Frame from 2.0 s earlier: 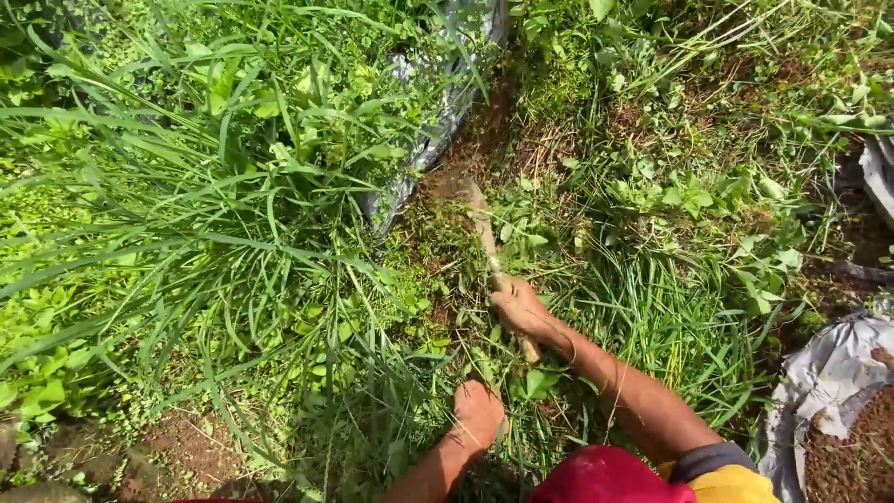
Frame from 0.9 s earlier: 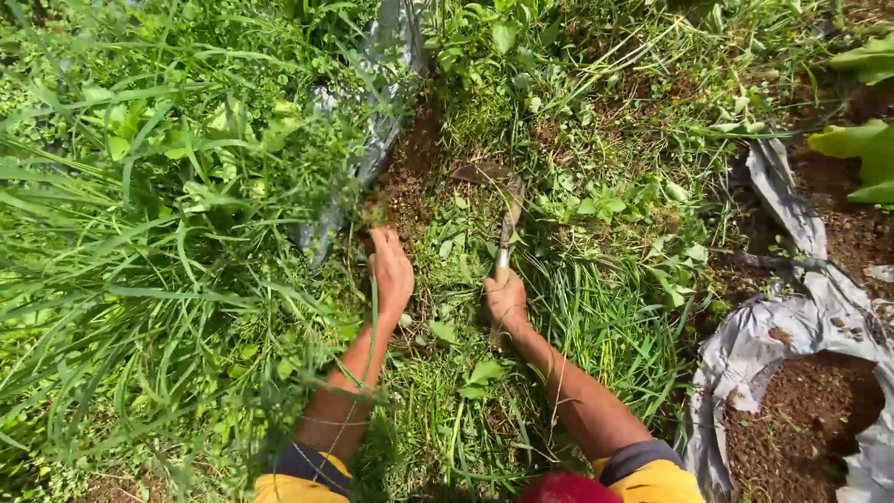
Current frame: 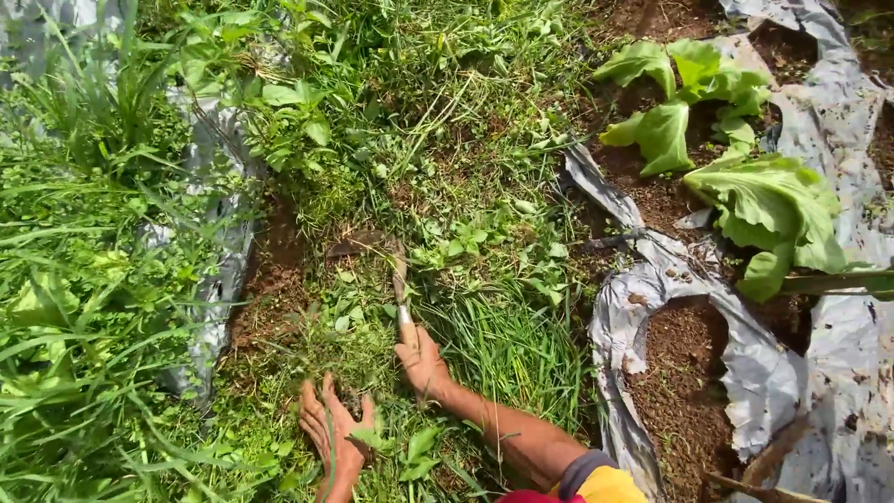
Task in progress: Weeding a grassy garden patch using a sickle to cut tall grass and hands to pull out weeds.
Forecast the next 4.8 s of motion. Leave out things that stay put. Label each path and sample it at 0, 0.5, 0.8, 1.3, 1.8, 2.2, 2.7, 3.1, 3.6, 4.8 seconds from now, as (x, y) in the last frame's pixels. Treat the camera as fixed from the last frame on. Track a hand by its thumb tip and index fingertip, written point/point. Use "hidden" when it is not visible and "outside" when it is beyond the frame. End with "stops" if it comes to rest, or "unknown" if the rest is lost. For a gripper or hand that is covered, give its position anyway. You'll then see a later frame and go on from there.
curved sickle with wooden handle: (400, 284) (490, 259) (482, 258) (480, 257) (483, 251) (443, 279) (359, 331) (342, 364) (352, 450) (404, 299)
left hand: (366, 398)/(324, 377) (333, 374)/(294, 342) (362, 391)/(348, 375) (410, 412)/(399, 370) (433, 417)/(410, 374) (334, 395)/(282, 367) (228, 459)/(243, 446) (329, 447)/(314, 439) (342, 482)/(339, 486) (307, 391)/(307, 377)
right hand: (401, 343)/(404, 336) (473, 318)/(477, 309) (469, 316)/(472, 312) (469, 316)/(474, 312) (465, 307)/(475, 310) (443, 367)/(444, 361) (383, 400)/(383, 381) (385, 414)/(383, 392) (416, 462)/(408, 450) (408, 353)/(416, 354)

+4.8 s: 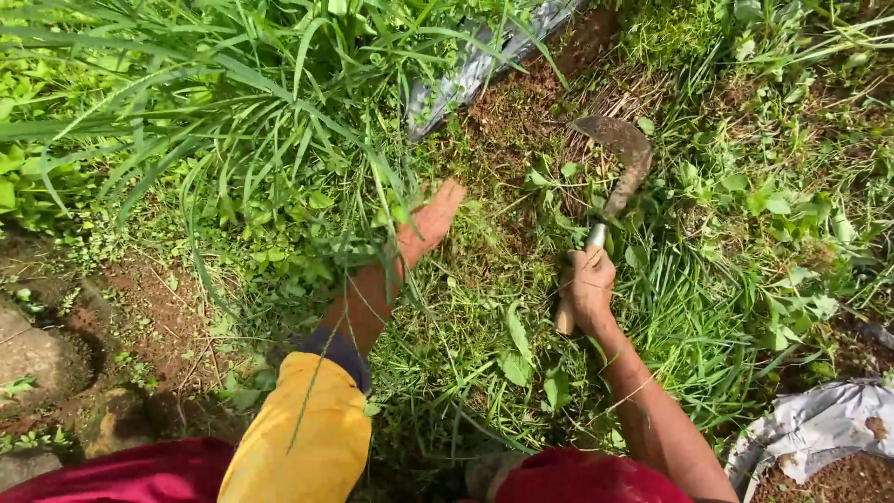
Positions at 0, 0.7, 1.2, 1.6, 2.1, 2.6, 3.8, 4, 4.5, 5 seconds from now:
curved sickle with wooden handle: (615, 204) (624, 210) (470, 229) (450, 243) (394, 275) (426, 286) (327, 254) (282, 254) (271, 190) (266, 177)
left hand: (455, 203)/(463, 191) (488, 333)/(477, 275) (322, 278)/(316, 240) (403, 317)/(407, 319) (361, 313)/(343, 299) (355, 375)/(360, 356) (325, 418)/(283, 410) (301, 400)/(274, 399) (302, 397)/(290, 401) (298, 388)/(283, 391)
right hand: (571, 252)/(575, 259) (589, 256)/(587, 269) (489, 299)/(495, 279) (476, 298)/(472, 280) (426, 316)/(428, 308) (461, 341)/(469, 317) (370, 281)/(355, 291) (297, 258)/(300, 263) (309, 226)/(300, 233) (270, 231)/(291, 234)

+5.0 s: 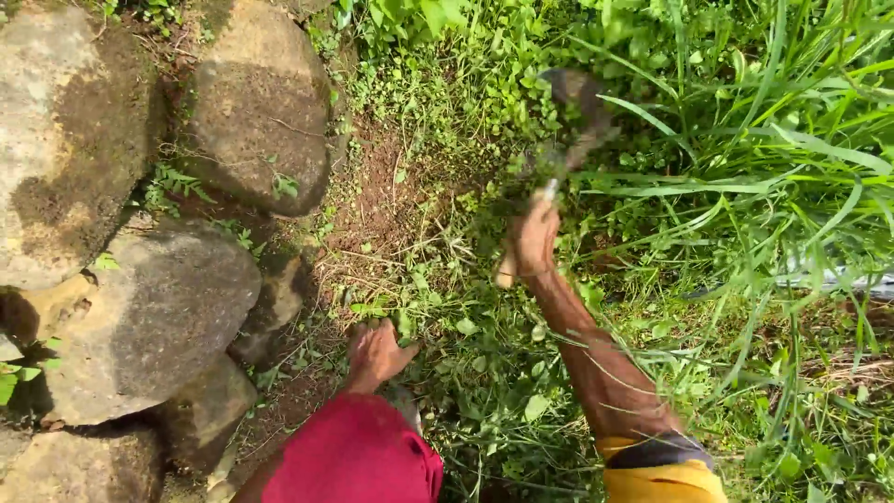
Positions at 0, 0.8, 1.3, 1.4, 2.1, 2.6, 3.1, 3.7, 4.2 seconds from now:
curved sickle with wooden handle: (568, 163) (547, 111) (563, 100) (536, 124) (540, 120) (541, 129) (481, 141) (517, 58) (463, 113)
left hand: (418, 341)/(387, 326) (399, 343)/(399, 339) (397, 346)/(394, 341) (400, 349)/(392, 340) (401, 344)/(388, 336) (394, 341)/(406, 349) (399, 348)/(401, 355) (395, 348)/(404, 349) (402, 338)/(399, 347)
right hand: (528, 206)/(527, 217) (517, 166)/(507, 176) (539, 135)/(528, 147) (520, 169)/(506, 177) (534, 155)/(525, 164) (527, 186)/(527, 193) (488, 179)/(488, 193) (501, 101)/(493, 116) (469, 144)/(467, 160)

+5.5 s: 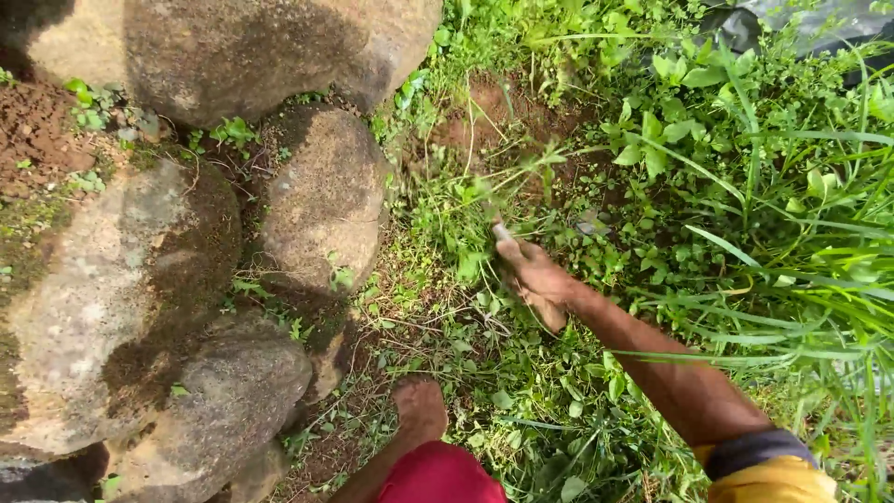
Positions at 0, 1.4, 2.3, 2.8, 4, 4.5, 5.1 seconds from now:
curved sickle with wooden handle: (494, 217) (526, 225) (542, 283) (505, 279) (585, 206) (581, 218) (579, 216)
left hand: (438, 389)/(431, 398) (435, 395)/(435, 395) (432, 406)/(431, 399) (427, 379)/(425, 386) (468, 251)/(432, 214) (470, 87)/(439, 65) (467, 51)/(461, 41)
right hand: (501, 236)/(496, 243) (538, 273)/(530, 286) (543, 323)/(548, 341) (515, 314)/(513, 322) (557, 248)/(544, 254) (550, 256)/(536, 253) (550, 255)/(534, 253)

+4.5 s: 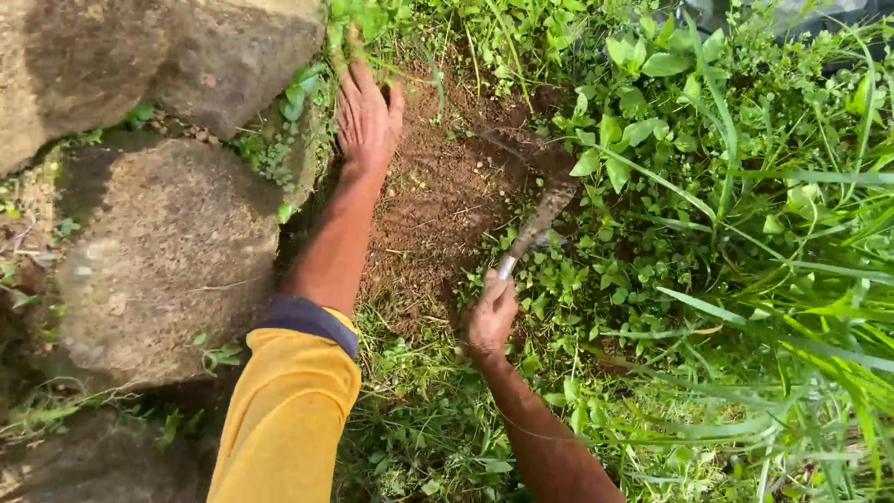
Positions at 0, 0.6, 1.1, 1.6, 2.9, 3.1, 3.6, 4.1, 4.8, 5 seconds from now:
curved sickle with wooden handle: (531, 233) (529, 231) (523, 239) (517, 235) (636, 343) (672, 322) (592, 334) (585, 295) (496, 413) (583, 332)
crumpled muddy plastic scrap: (552, 240) (552, 240) (552, 240) (552, 240) (552, 240) (552, 240) (552, 240) (552, 240) (478, 364) (491, 392)
handful of thin grassy weeds: (360, 22) (381, 19) (390, 67) (393, 128) (406, 383) (392, 391) stops
left hand: (393, 82)/(352, 55) (387, 36)/(379, 23) (353, 112)/(370, 74) (380, 177)/(387, 158) (397, 439)/(385, 418) (399, 446)/(381, 418) (396, 449)/(370, 418) (402, 460)/(372, 425) (397, 454)/(370, 422) (396, 455)/(371, 425)
right hand: (499, 280)/(484, 275) (498, 280)/(481, 276) (496, 281)/(479, 275) (494, 278)/(480, 269) (596, 382)/(585, 369) (626, 358)/(615, 345) (552, 377)/(536, 374) (552, 339)/(538, 337) (483, 449)/(471, 453) (539, 362)/(529, 362)

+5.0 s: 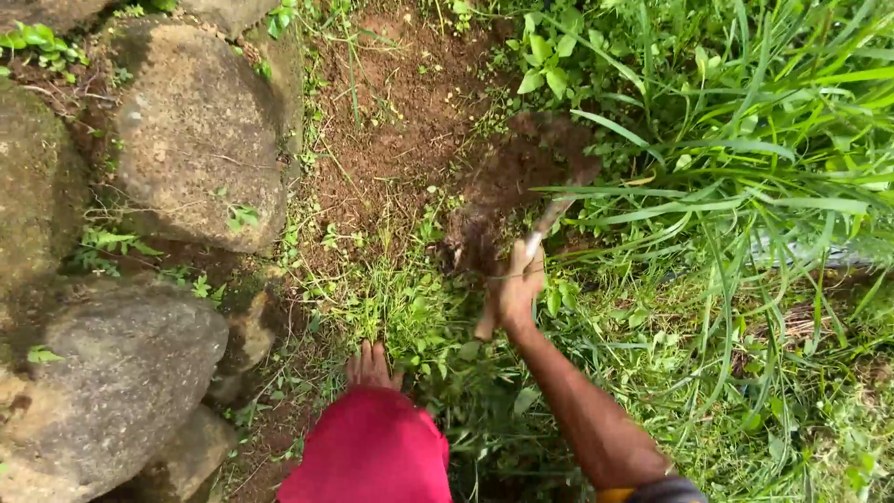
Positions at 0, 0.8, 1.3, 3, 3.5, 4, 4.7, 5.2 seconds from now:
curved sickle with wooden handle: (550, 217) (515, 268) (617, 272) (588, 273) (571, 287) (571, 286) (581, 302) (587, 342)
crumpled muddy plastic scrap: (471, 240) (471, 240) hidden (291, 363) (184, 446) (183, 455) hidden hidden
left hand: (398, 368)/(374, 347) (414, 347)/(393, 318) (492, 283)/(475, 248) (320, 383)/(277, 364) (199, 447)/(156, 464) (191, 439)/(179, 460) outside/(131, 459) (111, 482)/(91, 447)
right hand: (514, 246)/(507, 252) (503, 309)/(501, 314) (692, 330)/(653, 307) (605, 340)/(614, 327) (590, 346)/(606, 334) (588, 346)/(601, 336) (602, 363)/(610, 343) (616, 405)/(628, 363)

